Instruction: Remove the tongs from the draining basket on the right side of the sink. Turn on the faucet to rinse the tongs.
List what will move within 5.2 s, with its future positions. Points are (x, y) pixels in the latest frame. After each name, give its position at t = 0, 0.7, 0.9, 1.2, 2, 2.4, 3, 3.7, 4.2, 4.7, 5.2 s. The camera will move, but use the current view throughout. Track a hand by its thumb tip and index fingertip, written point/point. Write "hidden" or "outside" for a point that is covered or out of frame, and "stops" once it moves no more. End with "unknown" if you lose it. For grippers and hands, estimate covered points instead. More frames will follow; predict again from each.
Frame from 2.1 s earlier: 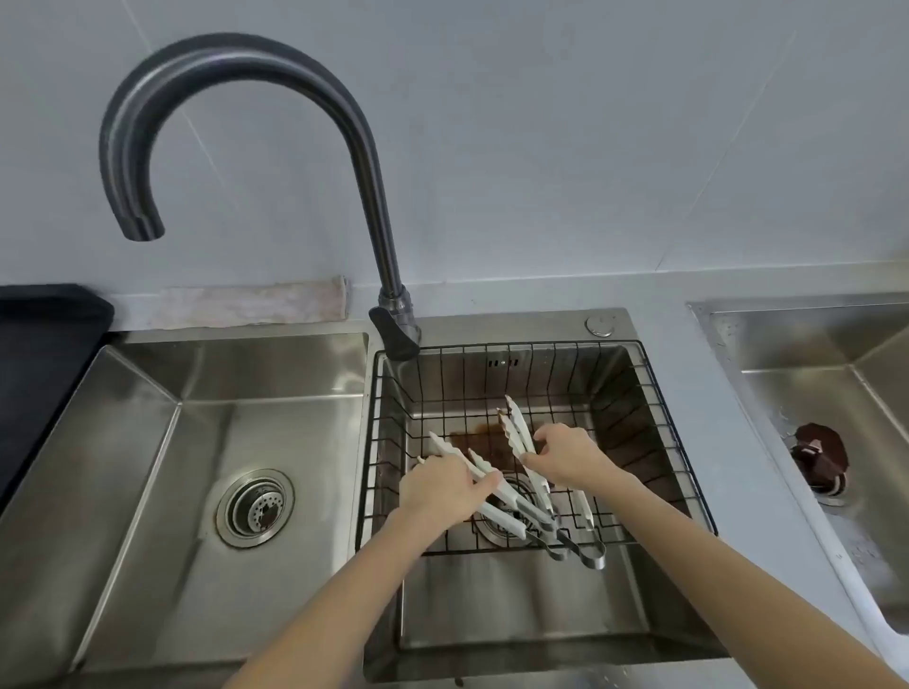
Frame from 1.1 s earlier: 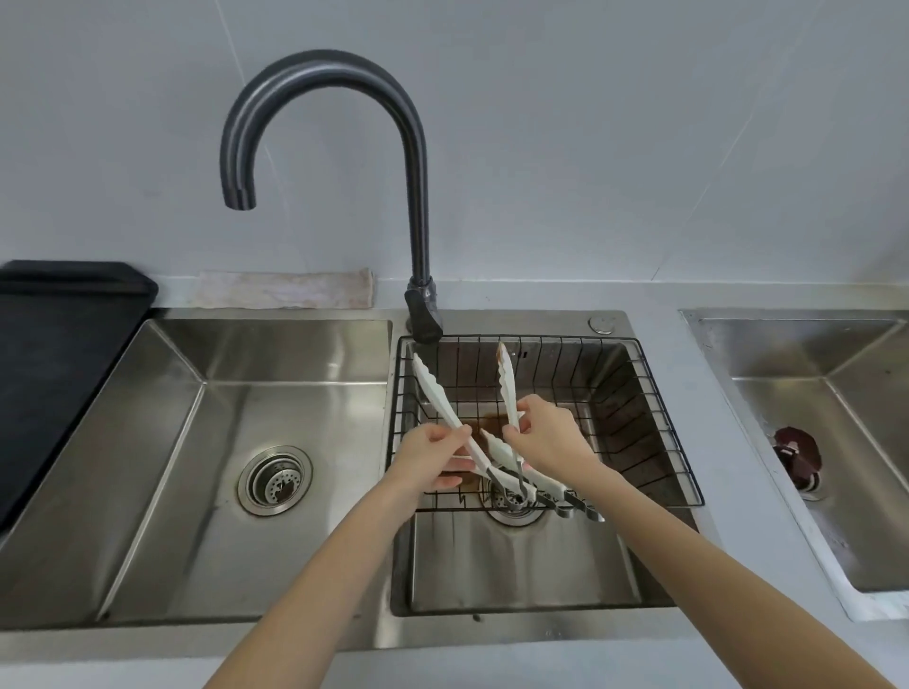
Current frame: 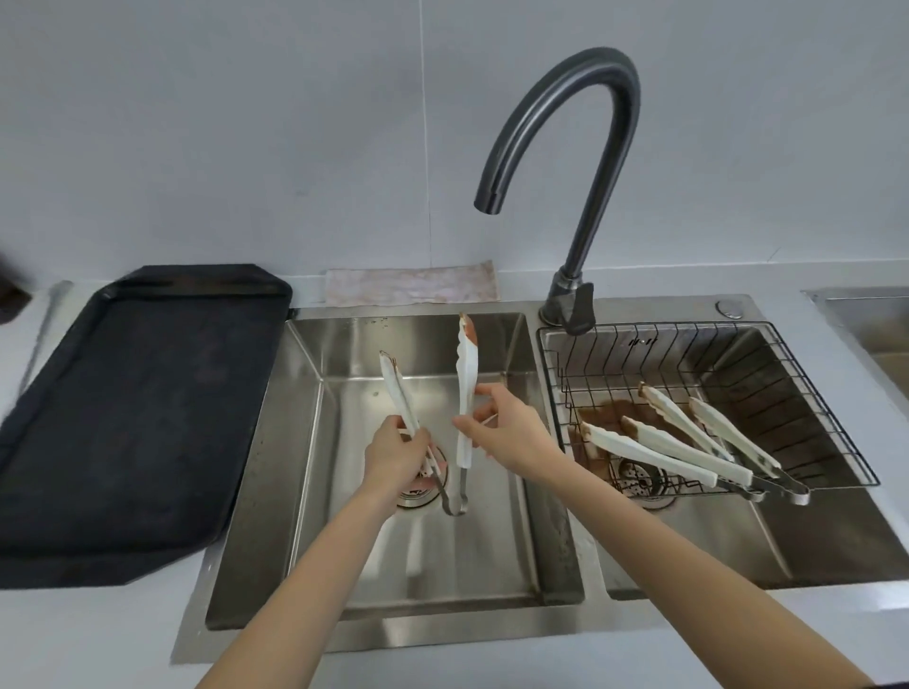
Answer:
white tongs with metal hinge: (436, 412) (429, 393) (430, 395) (423, 401) (420, 411) (420, 412) (428, 410) (432, 401) (442, 408) (421, 385) (429, 367)
left hand: (419, 429)/(422, 428) (412, 412)/(423, 412) (413, 413)/(425, 414) (406, 421)/(416, 419) (403, 429)/(412, 423) (402, 430)/(411, 427) (408, 428)/(420, 426) (414, 407)/(423, 408) (417, 420)/(430, 425) (402, 390)/(398, 375) (416, 375)/(403, 347)
right hand: (451, 411)/(466, 382) (573, 287)/(577, 283) (576, 290)/(577, 293) (578, 296)/(579, 298) (581, 303)/(581, 302) (582, 303)/(582, 302) (505, 330)/(510, 321) (464, 340)/(452, 346) (479, 318)/(469, 338) (475, 321)/(460, 320) (473, 336)/(466, 332)

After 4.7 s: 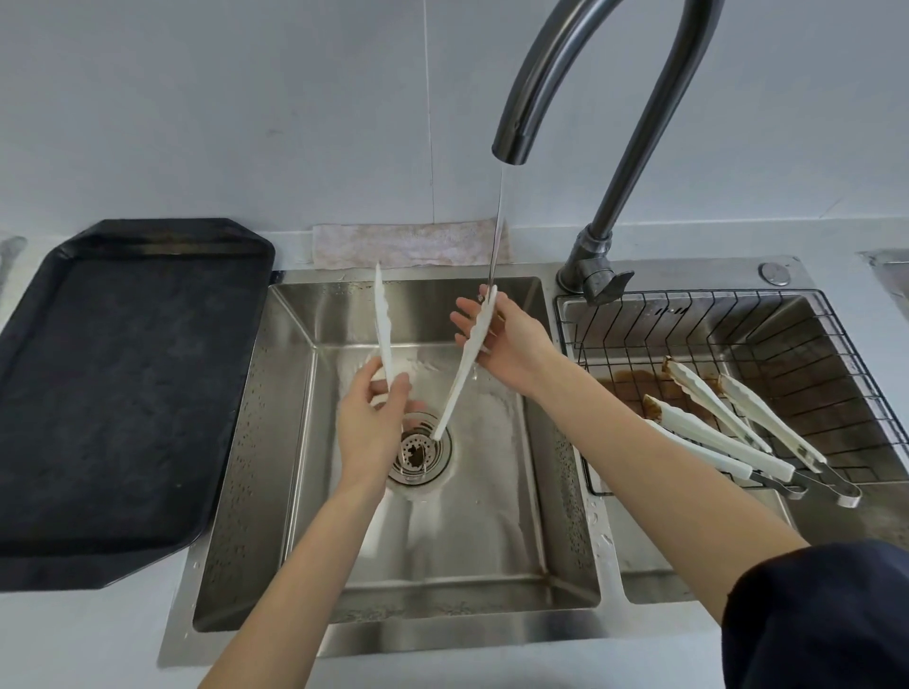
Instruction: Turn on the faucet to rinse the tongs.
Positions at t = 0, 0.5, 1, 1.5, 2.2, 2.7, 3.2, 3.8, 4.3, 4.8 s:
white tongs with metal hinge: (423, 367) (432, 347) (431, 341) (407, 359) (520, 354) (538, 370) (532, 385) (514, 384) (507, 386) (472, 369)
left hand: (401, 374)/(397, 355) (417, 360)/(402, 326) (412, 352)/(402, 316) (381, 357)/(385, 344) (505, 365)/(515, 357) (503, 348)/(517, 353) (493, 326)/(504, 340) (506, 274)/(520, 293) (449, 291)/(457, 299) (435, 342)/(447, 335)
right hand: (487, 292)/(468, 291) (483, 309)/(474, 303) (475, 302)/(465, 295) (463, 287)/(450, 292) (532, 274)/(528, 273) (541, 276)/(537, 287) (568, 314)/(541, 341) (531, 357)/(508, 377) (537, 320)/(522, 325) (475, 257)/(474, 283)

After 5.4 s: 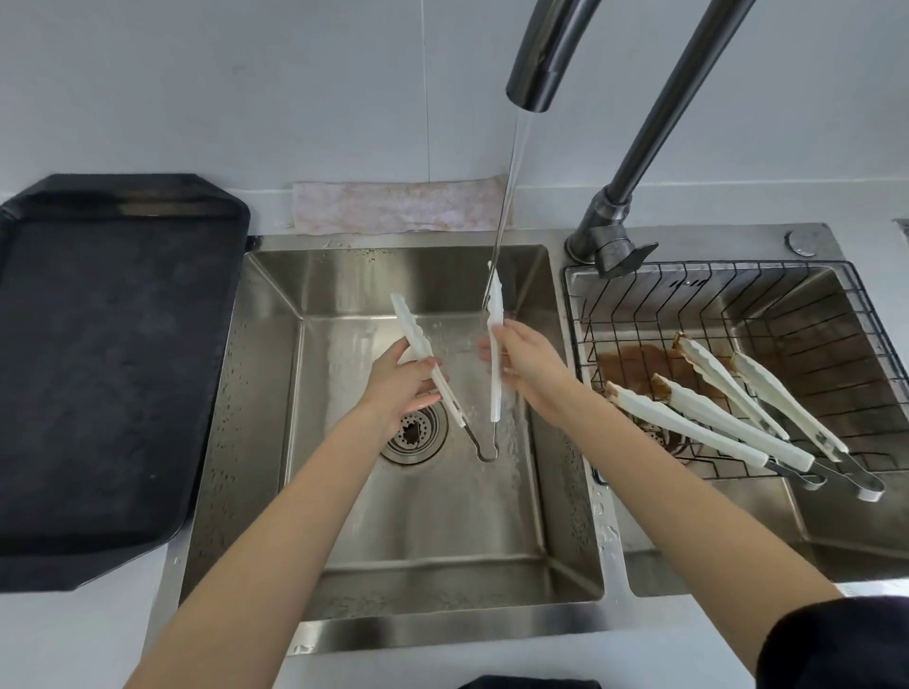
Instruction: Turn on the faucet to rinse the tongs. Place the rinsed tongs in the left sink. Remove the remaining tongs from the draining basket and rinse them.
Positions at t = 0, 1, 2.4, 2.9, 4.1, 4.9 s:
white tongs with metal hinge: (466, 361) (460, 412) stops
white tongs with metal hinge: (770, 422) (770, 422) (770, 422) (797, 425) (779, 395) (553, 398)
left hand: (433, 362)/(423, 334) (442, 406)/(451, 392) (630, 386)/(618, 326) (759, 420)/(744, 368) (752, 391)/(742, 365) (515, 387)/(475, 364)
right hand: (491, 328)/(484, 325) (475, 390)/(477, 392) (686, 394)/(680, 334) (799, 395)/(781, 352) (812, 368)/(798, 322) (584, 380)/(594, 321)

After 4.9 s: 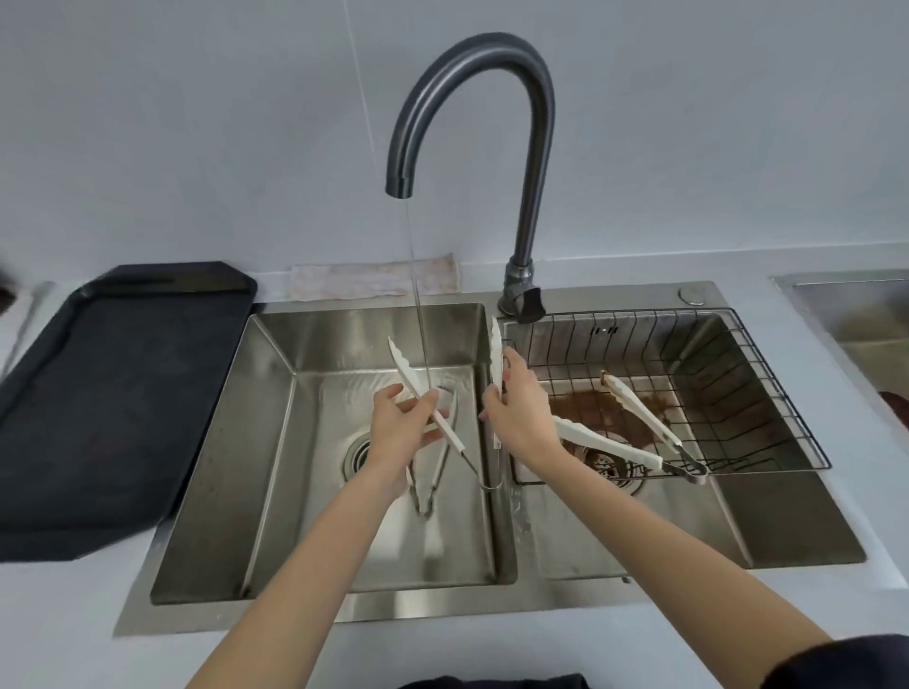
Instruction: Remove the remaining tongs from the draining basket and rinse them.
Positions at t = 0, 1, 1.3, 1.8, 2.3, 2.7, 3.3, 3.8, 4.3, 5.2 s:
white tongs with metal hinge: (466, 402) (398, 403) (395, 399) (379, 390) (368, 360) (394, 366) (437, 360) (458, 377) (464, 377) (453, 389)
left hand: (432, 390)/(407, 378) (369, 405)/(381, 406) (366, 404)/(381, 406) (350, 375)/(346, 364) (349, 335)/(334, 305) (379, 343)/(365, 310) (410, 357)/(430, 361) (435, 375)/(454, 388) (433, 362)/(454, 375) (437, 313)/(452, 314)
right hand: (487, 385)/(498, 345) (414, 340)/(406, 345) (415, 313)/(405, 337) (424, 327)/(406, 329) (401, 336)/(399, 330) (438, 319)/(413, 341) (431, 269)/(445, 299) (438, 281)/(453, 301) (465, 282)/(472, 284) (467, 366)/(441, 381)

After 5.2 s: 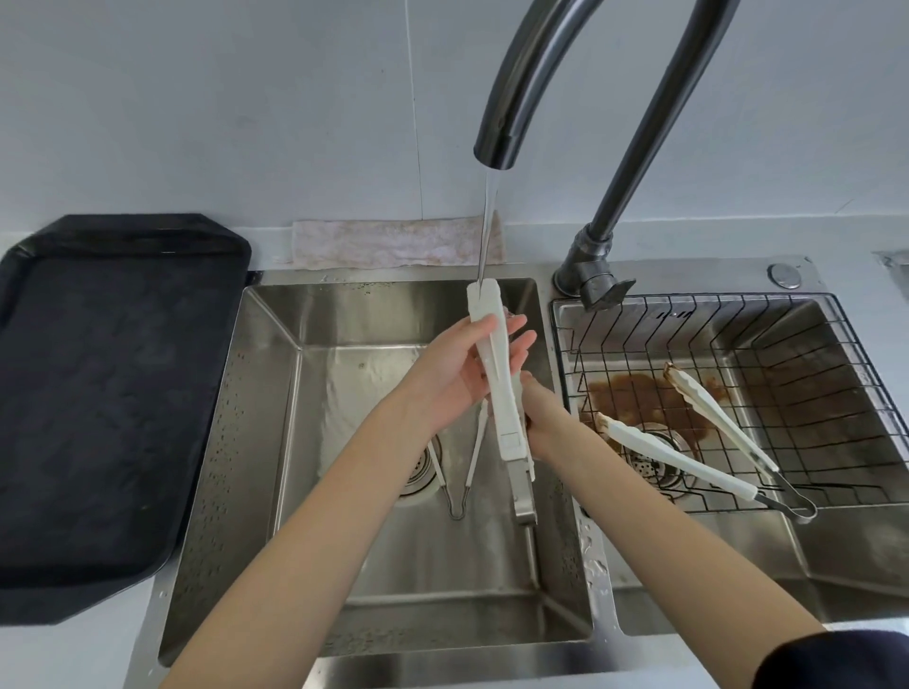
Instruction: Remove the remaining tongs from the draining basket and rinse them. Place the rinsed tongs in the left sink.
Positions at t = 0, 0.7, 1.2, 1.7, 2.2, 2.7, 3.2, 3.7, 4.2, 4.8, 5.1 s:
white tongs with metal hinge: (507, 398) (523, 392) (526, 395) (499, 377) (472, 352) (459, 424) (452, 467) (457, 470) stops
left hand: (501, 313)/(518, 313) (490, 288)/(491, 282) (466, 264)/(485, 301) (451, 339)/(457, 331) (456, 372)/(455, 347) (432, 425)/(424, 405) (438, 460)/(422, 447) (436, 472)/(426, 459) (439, 442)/(430, 414) (554, 421)/(542, 359) (649, 430)/(635, 367)
right hand: (520, 365)/(486, 380) (558, 334)/(530, 344) (575, 314)/(551, 319) (510, 277)/(511, 274) (469, 266)/(488, 250) (481, 410)/(491, 419) (475, 458)/(493, 454) (482, 459)/(497, 448) (475, 439)/(488, 408) (621, 416)/(622, 361) (716, 424)/(708, 373)

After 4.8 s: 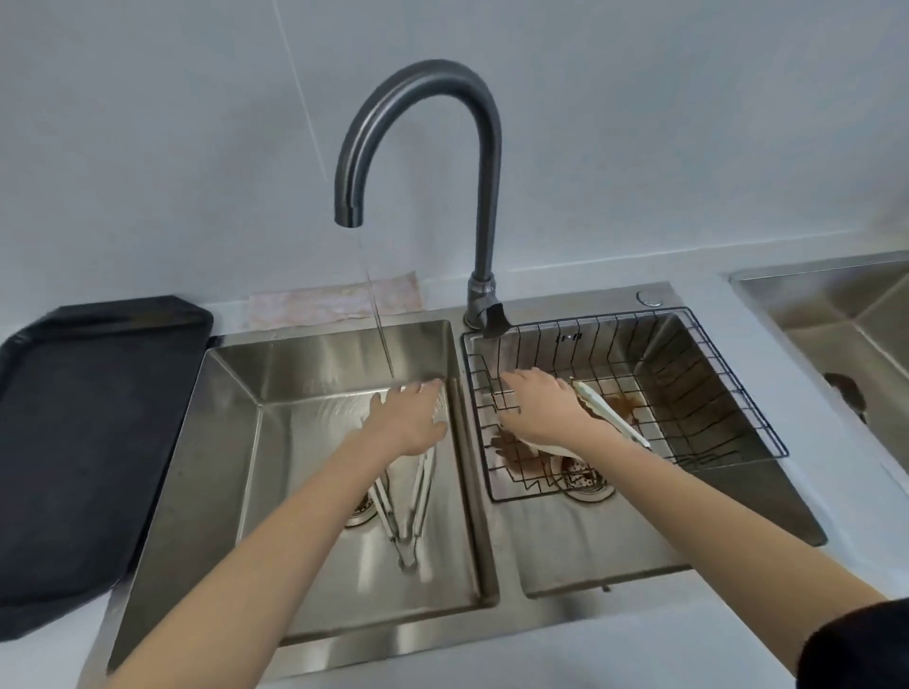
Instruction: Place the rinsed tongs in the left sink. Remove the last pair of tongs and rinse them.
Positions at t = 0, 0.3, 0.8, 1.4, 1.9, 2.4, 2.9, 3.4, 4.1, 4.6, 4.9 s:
white tongs with metal hinge: (596, 435) (596, 435) (602, 438) (600, 427) (523, 421) (408, 426) (361, 409) (352, 390) (329, 406) (343, 411) (347, 416)
left hand: (450, 418)/(442, 374) (528, 418)/(518, 372) (565, 449)/(563, 418) (562, 424)/(562, 420) (483, 416)/(484, 398) (372, 427)/(345, 417) (333, 393)/(333, 399) (332, 363)/(335, 373) (308, 374)/(305, 394) (321, 412)/(342, 426) (333, 422)/(358, 441)
right hand: (503, 408)/(506, 368) (584, 409)/(580, 373) (605, 424)/(598, 398) (612, 403)/(601, 386) (538, 395)/(535, 364) (428, 407)/(437, 386) (383, 397)/(390, 390) (381, 373)/(372, 376) (379, 374)/(367, 381) (376, 323)/(371, 329) (367, 339)/(364, 322)

